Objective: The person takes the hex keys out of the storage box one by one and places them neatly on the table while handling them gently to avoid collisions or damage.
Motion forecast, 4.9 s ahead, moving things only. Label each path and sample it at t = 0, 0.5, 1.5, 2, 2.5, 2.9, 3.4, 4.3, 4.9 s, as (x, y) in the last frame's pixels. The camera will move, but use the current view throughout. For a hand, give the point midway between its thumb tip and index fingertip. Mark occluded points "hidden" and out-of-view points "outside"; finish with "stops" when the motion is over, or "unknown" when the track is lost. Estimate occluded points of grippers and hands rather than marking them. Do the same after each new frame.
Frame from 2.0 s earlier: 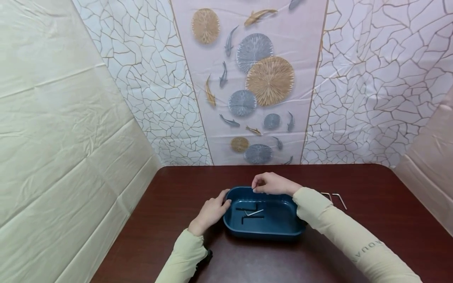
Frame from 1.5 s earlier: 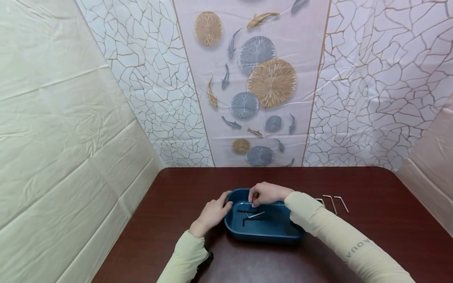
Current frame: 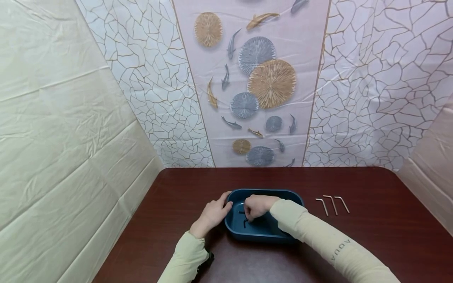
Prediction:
black hex key: (246, 221) (246, 221) (247, 210) (257, 197) (281, 183) (309, 181) (349, 183) (365, 188) (355, 196)
right hand: (253, 218) (253, 219) (249, 209) (257, 196) (280, 183) (307, 178) (344, 175) (361, 179) (355, 191)

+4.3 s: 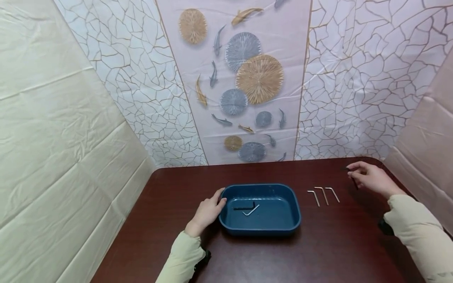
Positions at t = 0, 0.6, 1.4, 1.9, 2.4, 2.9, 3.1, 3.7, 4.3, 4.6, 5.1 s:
black hex key: (352, 178) (344, 187) (342, 190) stops
right hand: (349, 170) (344, 182) (343, 185) (345, 185) (343, 185) (342, 185) (342, 185) (321, 177) (281, 179) (269, 183) (261, 195)

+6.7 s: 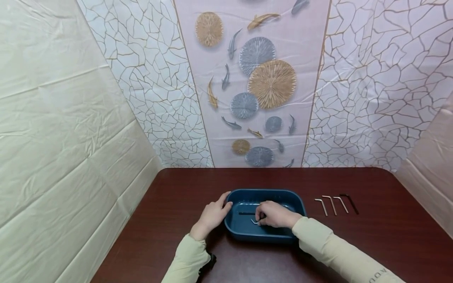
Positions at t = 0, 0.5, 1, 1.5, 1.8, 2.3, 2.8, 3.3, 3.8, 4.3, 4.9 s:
silver hex key: (257, 222) (258, 223) (257, 221) (259, 207) (260, 204) (274, 193) (301, 184) (321, 182) (338, 183) (348, 185) (355, 188)
right hand: (261, 221) (262, 223) (261, 220) (261, 209) (262, 206) (279, 194) (305, 186) (324, 183) (341, 183) (349, 184) (355, 187)

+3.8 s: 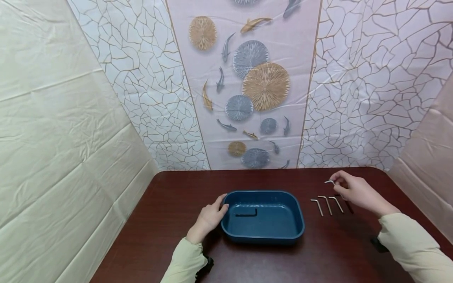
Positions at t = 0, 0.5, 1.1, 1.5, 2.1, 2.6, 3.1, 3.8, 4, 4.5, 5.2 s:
silver hex key: (333, 182) (342, 185) (349, 188) (358, 195) (360, 201) (358, 200) (358, 200) (355, 196) stops
right hand: (335, 182) (343, 184) (349, 186) (357, 191) (360, 196) stops

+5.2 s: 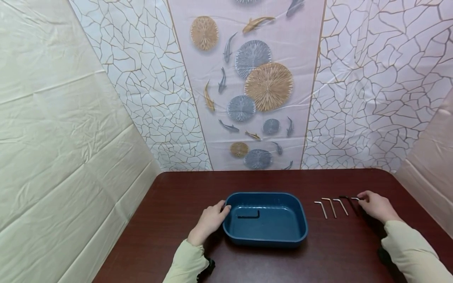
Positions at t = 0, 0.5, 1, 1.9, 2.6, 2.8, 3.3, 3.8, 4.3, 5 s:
right hand: (363, 197) (363, 197) (361, 192) (323, 186) (293, 181) (286, 180) (273, 181) (265, 187) (260, 197) (261, 208)

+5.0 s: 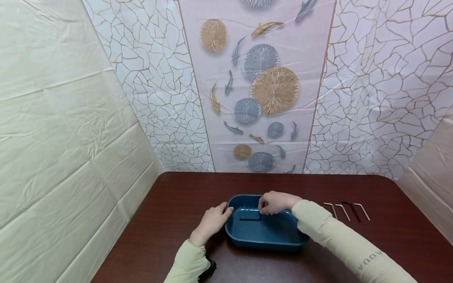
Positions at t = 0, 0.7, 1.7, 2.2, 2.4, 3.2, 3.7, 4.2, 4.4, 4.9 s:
black hex key: (252, 219) (251, 219) (254, 228) (253, 227) (253, 227) (257, 225) (256, 218) (259, 208) (265, 203) (303, 189)
right hand: (264, 211) (262, 218) (261, 220) (260, 218) (261, 220) (257, 221) (256, 215) (258, 203) (263, 198) (300, 182)

